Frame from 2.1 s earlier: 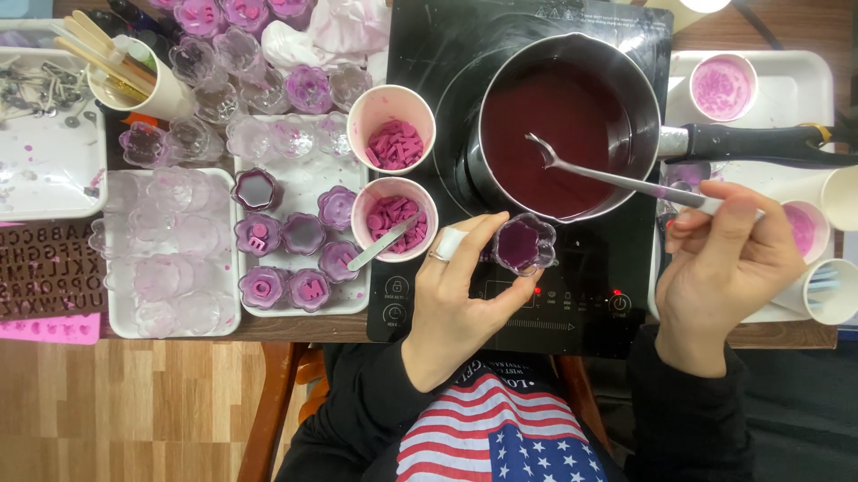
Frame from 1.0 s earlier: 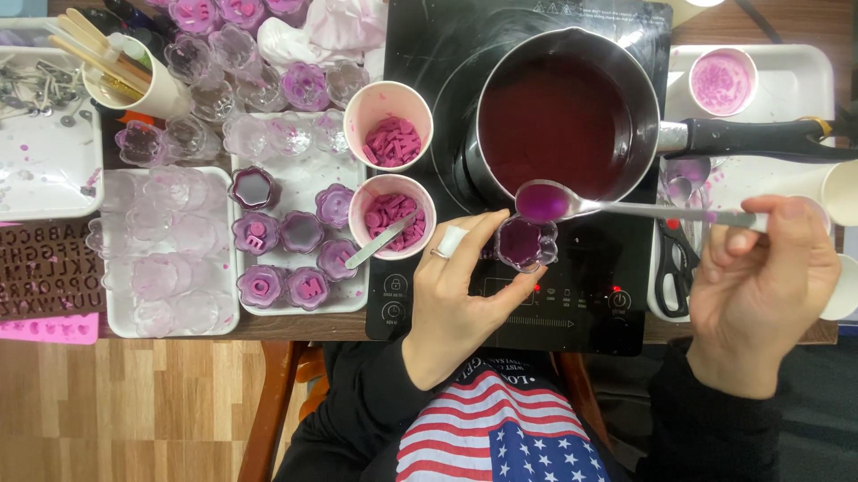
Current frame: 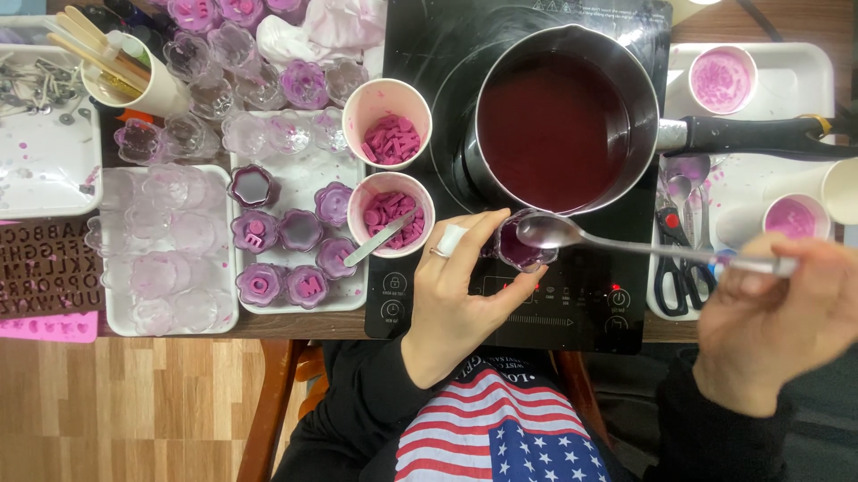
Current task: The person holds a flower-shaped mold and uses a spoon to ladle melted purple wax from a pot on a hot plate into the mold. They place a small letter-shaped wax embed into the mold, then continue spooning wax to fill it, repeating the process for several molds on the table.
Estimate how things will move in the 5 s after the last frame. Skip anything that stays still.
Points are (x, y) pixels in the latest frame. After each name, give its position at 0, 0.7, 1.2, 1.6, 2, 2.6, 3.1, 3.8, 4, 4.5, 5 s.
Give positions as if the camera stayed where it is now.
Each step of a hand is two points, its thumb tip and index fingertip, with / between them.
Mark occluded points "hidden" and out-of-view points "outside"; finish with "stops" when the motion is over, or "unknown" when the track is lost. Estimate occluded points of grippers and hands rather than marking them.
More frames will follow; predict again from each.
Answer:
long metal spoon: (643, 249) (603, 184) (596, 173) (623, 194) (632, 243) (632, 276) (612, 179) (597, 172) (613, 171) (643, 225) (633, 264)
right hand: (822, 256)/(779, 262) (717, 188)/(678, 197) (723, 182)/(690, 191) (768, 213)/(731, 227) (781, 250)/(742, 261) (805, 323)/(763, 299) (745, 205)/(707, 214) (724, 180)/(692, 189) (750, 185)/(717, 199) (798, 228)/(758, 245) (809, 298)/(758, 295)

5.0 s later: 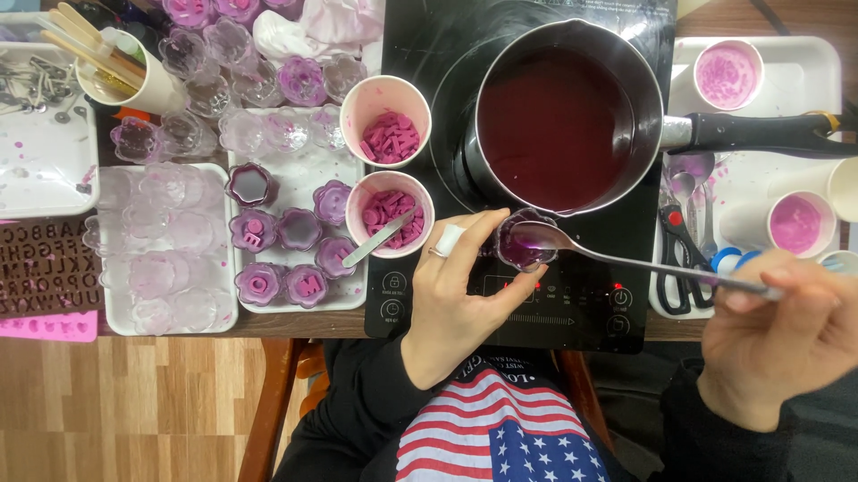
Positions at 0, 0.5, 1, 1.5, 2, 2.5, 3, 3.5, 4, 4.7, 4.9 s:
long metal spoon: (634, 264) (656, 229) (620, 169) (593, 171) (622, 169) (639, 230) (641, 266) (657, 200) (604, 174) (619, 173) (633, 190)
right hand: (814, 299)/(762, 295) (835, 250)/(781, 263) (758, 181)/(721, 196) (721, 167)/(684, 180) (763, 181)/(727, 200) (794, 221)/(752, 236) (818, 307)/(768, 303) (818, 226)/(778, 232) (726, 177)/(689, 189) (755, 188)/(723, 206) (788, 185)/(748, 203)

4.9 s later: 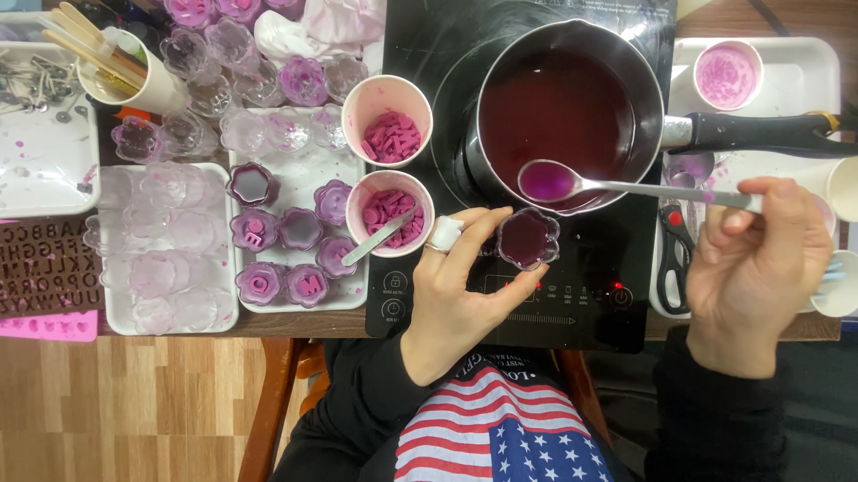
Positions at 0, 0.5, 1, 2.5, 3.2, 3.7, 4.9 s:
long metal spoon: (635, 189) (632, 244) (634, 271) (605, 173) (639, 240) (639, 293) (599, 179)
right hand: (791, 185)/(751, 203) (780, 234)/(741, 248) (813, 325)/(778, 296) (736, 186)/(706, 202) (798, 238)/(751, 252) (818, 374)/(785, 330) (730, 175)/(690, 194)

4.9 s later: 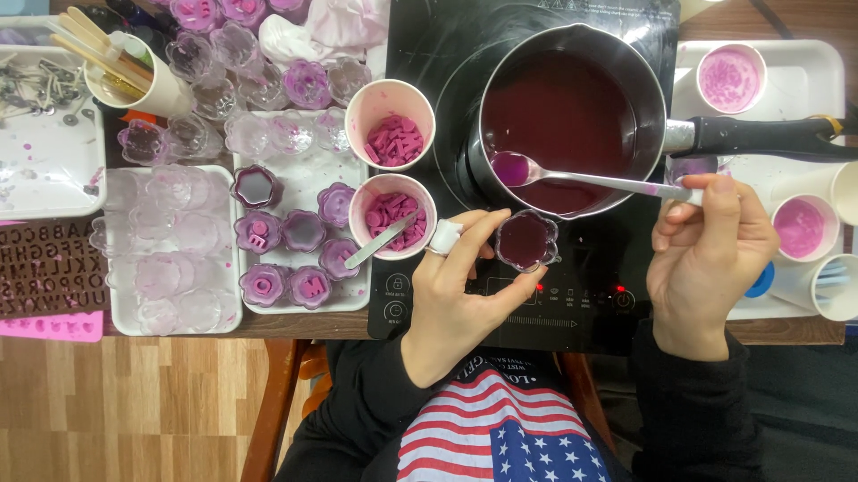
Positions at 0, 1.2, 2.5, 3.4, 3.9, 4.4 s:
long metal spoon: (599, 181) (630, 248) (619, 173) (617, 174) (638, 230) (638, 258)
right hand: (729, 177)/(690, 196) (783, 249)/(741, 261) (743, 191)/(709, 203) (753, 183)/(721, 202) (792, 220)/(751, 243) (806, 277)/(760, 289)

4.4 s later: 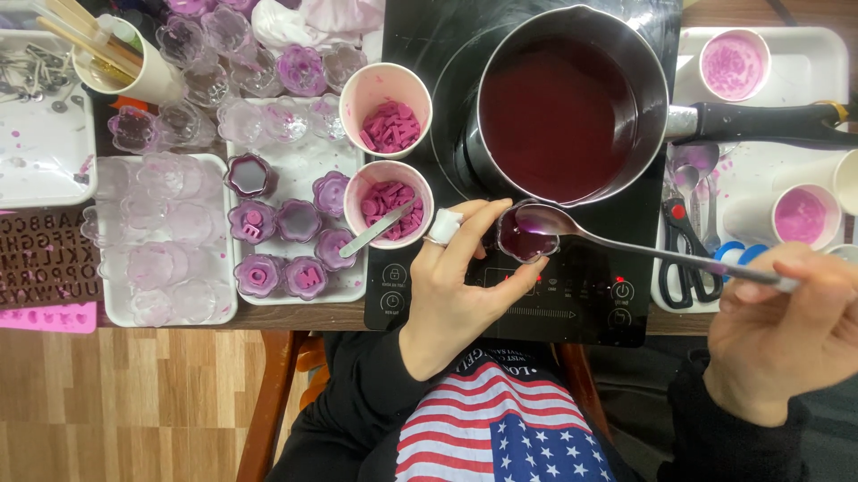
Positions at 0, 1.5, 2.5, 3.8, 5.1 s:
long metal spoon: (643, 250) (612, 159) (647, 241) (615, 166) (656, 246)
right hand: (818, 270)/(770, 283) (745, 162)/(710, 182) (824, 251)/(777, 263) (749, 161)/(709, 177) (851, 262)/(789, 273)

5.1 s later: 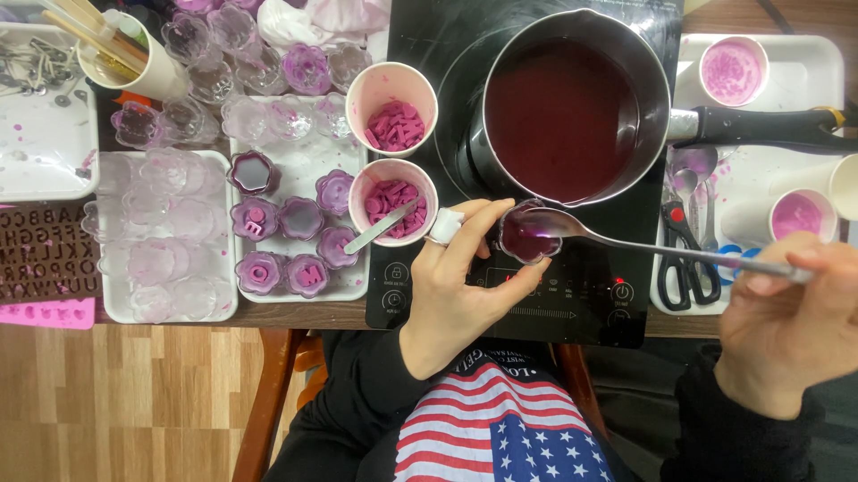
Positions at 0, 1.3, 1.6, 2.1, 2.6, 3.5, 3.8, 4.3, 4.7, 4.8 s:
long metal spoon: (652, 249) (597, 179) (594, 162) (591, 145) stops
clear flower-shaped mold with dark purple wax: (530, 232) (527, 249) (518, 261) (470, 294) (335, 297) (219, 222) (226, 185) (243, 153) (259, 150) (260, 150)
left hand: (540, 262)/(508, 201) (535, 278)/(505, 218) (530, 291)/(497, 228) (485, 325)/(440, 264) (363, 319)/(293, 268) (272, 245)/(190, 201) (273, 213)/(199, 165) (283, 192)/(220, 136) (286, 194)/(233, 134) (285, 192)/(234, 134)
right hand: (839, 266)/(780, 276) (594, 216)/(611, 195) (601, 201)/(614, 191) (611, 251)/(662, 220) (359, 325)/(322, 259) (216, 264)/(159, 175) (227, 217)/(167, 128) (239, 180)/(189, 94) (254, 175)/(212, 87) (254, 174)/(213, 87)

